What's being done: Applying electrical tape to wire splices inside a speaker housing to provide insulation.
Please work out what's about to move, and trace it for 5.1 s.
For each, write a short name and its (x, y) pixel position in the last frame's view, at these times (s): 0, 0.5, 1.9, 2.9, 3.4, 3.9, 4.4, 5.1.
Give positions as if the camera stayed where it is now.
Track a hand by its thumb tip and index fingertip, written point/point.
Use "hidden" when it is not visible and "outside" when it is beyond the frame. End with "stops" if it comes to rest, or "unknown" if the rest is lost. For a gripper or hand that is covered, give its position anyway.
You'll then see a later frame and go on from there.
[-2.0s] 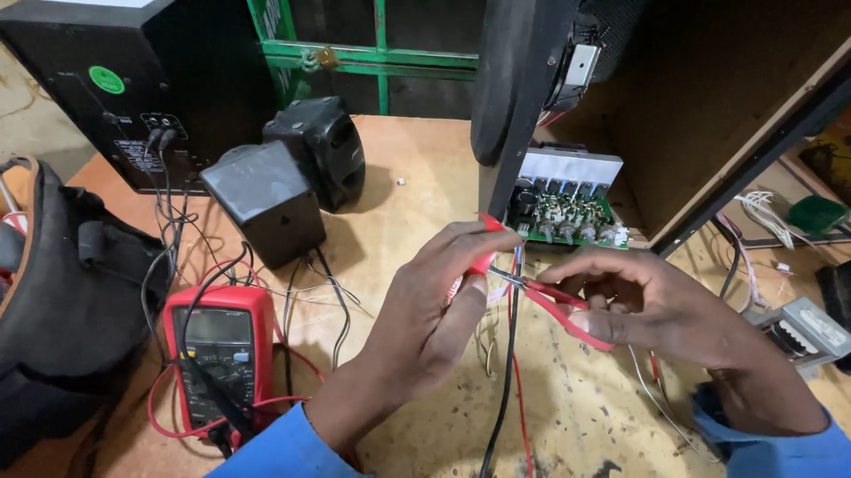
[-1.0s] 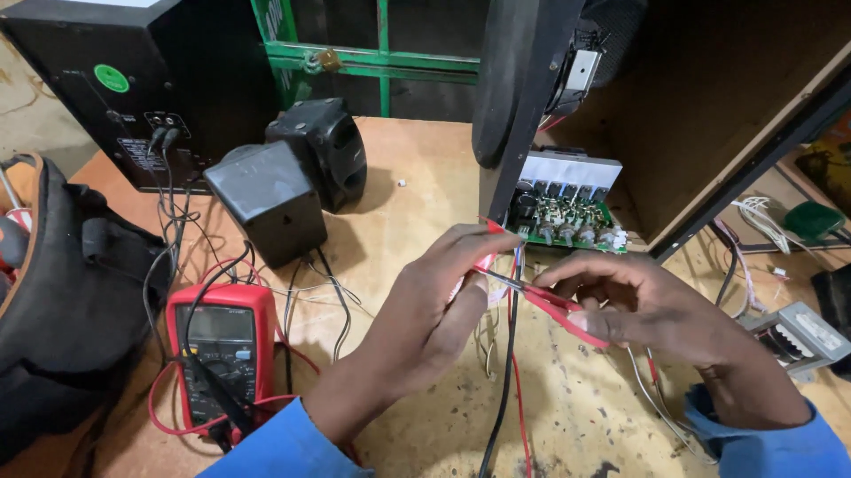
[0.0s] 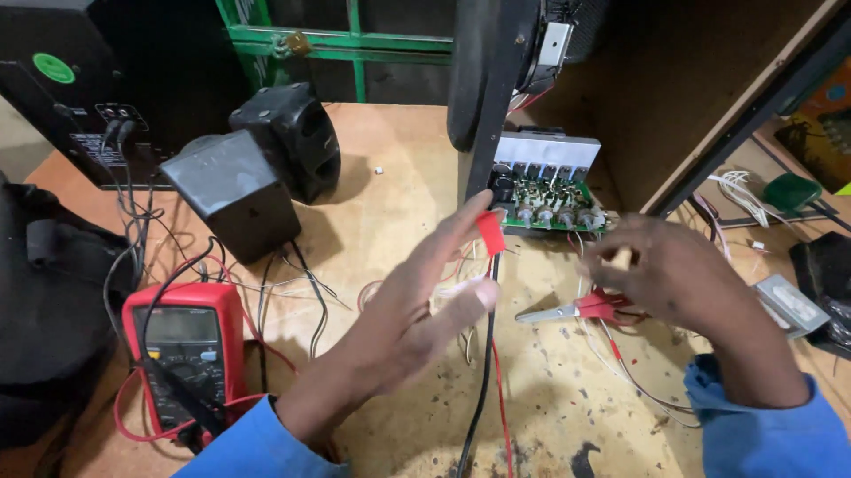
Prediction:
strip of red tape: (491, 234) (522, 250) hidden (518, 254) (529, 252) (534, 252) (541, 262) (543, 260)
red and black wire pair: (492, 358) (492, 358) (484, 354) (510, 359) (512, 359) (514, 362) (508, 367) (521, 359)
left hand: (493, 288)/(485, 192) (544, 385)/(516, 222) (502, 247)/(497, 255) (511, 261)/(513, 259) (512, 263)/(513, 261) (506, 264)/(512, 259) (508, 266)/(520, 262) (511, 273)/(530, 267)
right hand: (585, 267)/(584, 262) (535, 252)/(534, 262) (517, 260)/(513, 262) (534, 254)/(547, 260) (507, 253)/(530, 262) (514, 254)/(537, 266) (533, 259)/(553, 272) (533, 265)/(545, 275)

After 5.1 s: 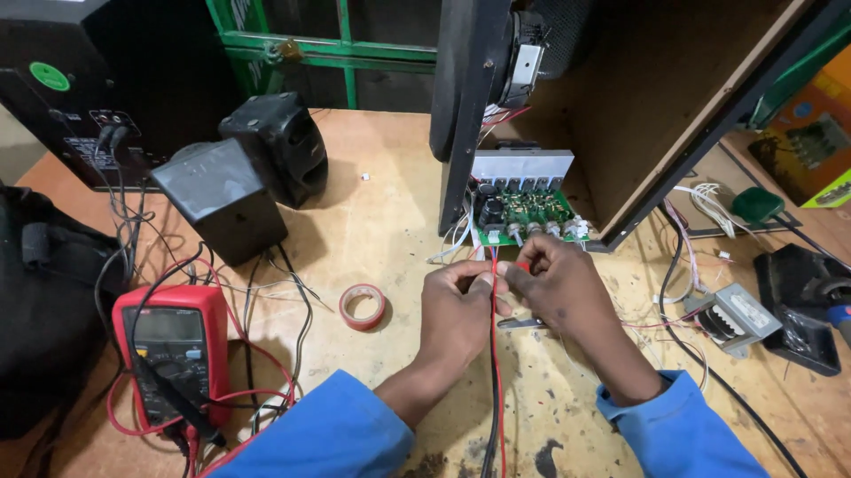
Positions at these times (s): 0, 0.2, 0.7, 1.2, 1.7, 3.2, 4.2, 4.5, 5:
strip of red tape: (516, 266) (512, 269) (497, 266) (490, 265) (482, 264) (487, 255) (516, 261) (515, 261) (507, 263)
left hand: (486, 277)/(504, 272) (486, 277)/(502, 271) (487, 273)/(496, 266) (488, 277)/(500, 268) (489, 271)/(466, 253) (493, 263)/(474, 241) (497, 280)/(495, 273) (500, 291)/(495, 284) (495, 281)/(492, 269)
right hand: (507, 270)/(518, 280) (507, 273)/(518, 282) (503, 271)/(528, 264) (499, 268)/(509, 258) (509, 267)/(530, 249) (499, 288)/(498, 307) (509, 267)/(502, 277) (506, 264)/(497, 275) (500, 267)/(496, 278)

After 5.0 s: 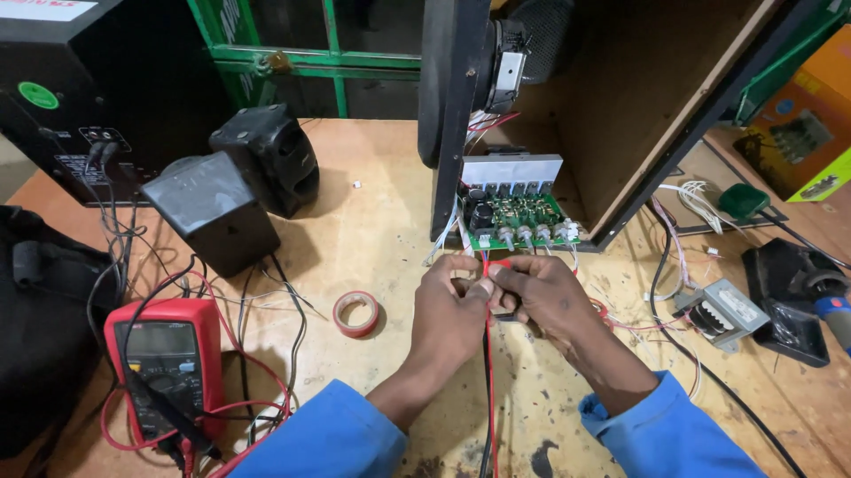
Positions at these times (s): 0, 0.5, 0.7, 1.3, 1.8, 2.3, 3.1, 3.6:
left hand: (485, 282)/(482, 270) (484, 282)/(492, 273) (485, 282)/(492, 272) (492, 282)/(491, 281) (494, 285)/(490, 283) (473, 267)/(456, 259) (489, 255)/(473, 248) (486, 258)/(469, 255)
right hand: (489, 268)/(486, 280) (493, 277)/(486, 284) (491, 276)/(484, 282) (501, 275)/(498, 278) (493, 271)/(485, 274) (495, 270)/(484, 276) (484, 288)/(467, 304) (478, 275)/(479, 308)

